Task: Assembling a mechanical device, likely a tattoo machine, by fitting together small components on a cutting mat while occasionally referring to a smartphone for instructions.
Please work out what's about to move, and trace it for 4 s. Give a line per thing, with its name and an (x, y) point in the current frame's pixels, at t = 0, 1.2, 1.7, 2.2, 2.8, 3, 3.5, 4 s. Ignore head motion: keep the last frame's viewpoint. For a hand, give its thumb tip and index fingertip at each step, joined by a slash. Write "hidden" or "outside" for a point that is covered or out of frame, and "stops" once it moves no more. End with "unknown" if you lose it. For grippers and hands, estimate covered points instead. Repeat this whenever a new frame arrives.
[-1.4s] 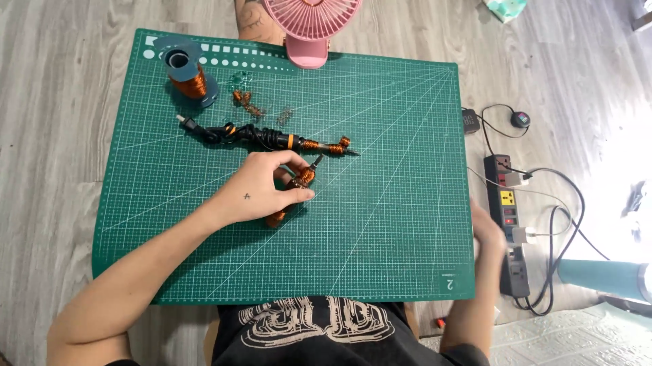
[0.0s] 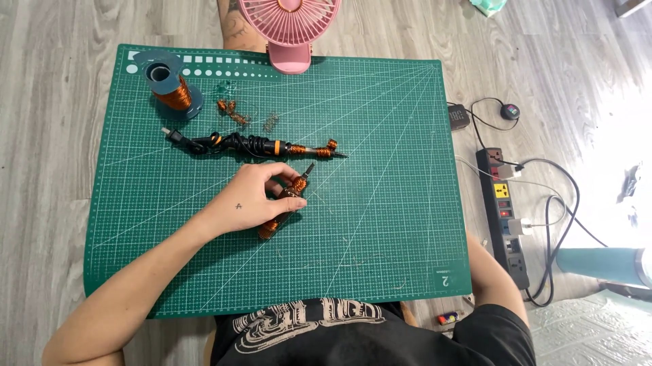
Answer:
black smartphone: hidden (520, 132) (360, 135) (351, 145) (357, 144) (356, 145) (353, 148) (349, 149)
short copper-wound tool with metal tip: (285, 199) (296, 190) (286, 192) stops
right hand: (450, 159)/(443, 166) (539, 170)/(511, 103) (357, 197)/(338, 128) (357, 190)/(336, 141) (358, 189)/(347, 142) (356, 197)/(346, 145) (353, 189)/(342, 146) (358, 197)/(341, 146)

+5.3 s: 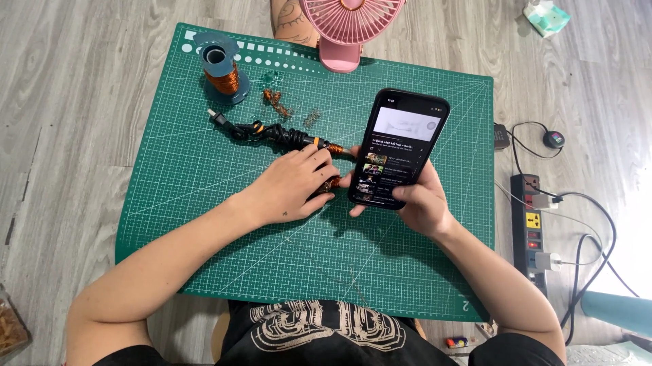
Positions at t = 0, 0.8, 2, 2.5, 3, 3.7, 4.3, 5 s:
right hand: (394, 194)/(392, 149) (435, 148)/(373, 140) (393, 185)/(368, 152) (393, 187)/(368, 153) (397, 185)/(368, 150) (399, 184)/(371, 150) (395, 193)/(368, 150) (395, 191)/(370, 156)

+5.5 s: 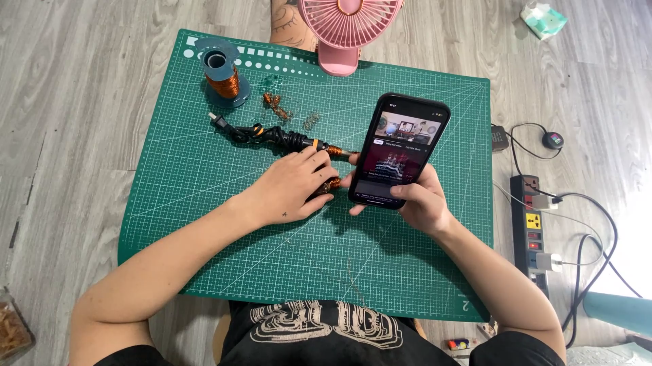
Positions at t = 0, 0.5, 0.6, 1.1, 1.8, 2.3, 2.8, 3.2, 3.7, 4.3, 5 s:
right hand: (394, 190)/(367, 155) (396, 186)/(367, 154) (403, 177)/(368, 151) (394, 193)/(369, 154) (393, 190)/(369, 151) (392, 191)/(369, 154) (393, 193)/(367, 154) (393, 194)/(369, 153) (393, 202)/(369, 156) (397, 191)/(371, 157) (397, 194)/(370, 157)

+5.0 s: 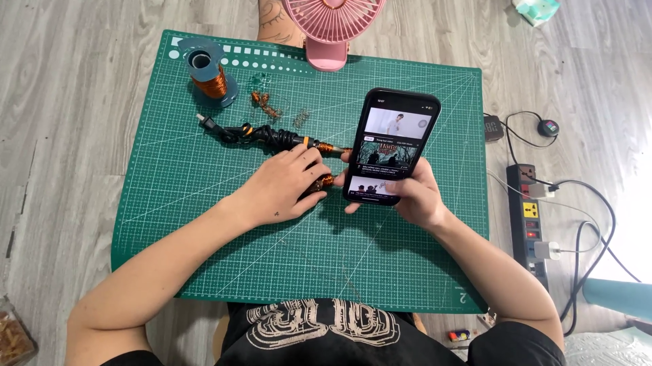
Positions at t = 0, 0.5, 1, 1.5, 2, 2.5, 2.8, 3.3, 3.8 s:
black smartphone: (391, 146) (391, 146) (391, 145) (391, 146) (391, 145) (391, 146) (392, 144) (391, 145) (434, 132)
right hand: (389, 190)/(360, 154) (390, 191)/(361, 162) (390, 184)/(359, 152) (402, 160)/(358, 147) (401, 159)/(358, 148) (394, 172)/(359, 148) (399, 169)/(358, 149) (400, 174)/(359, 149) (455, 168)/(405, 130)

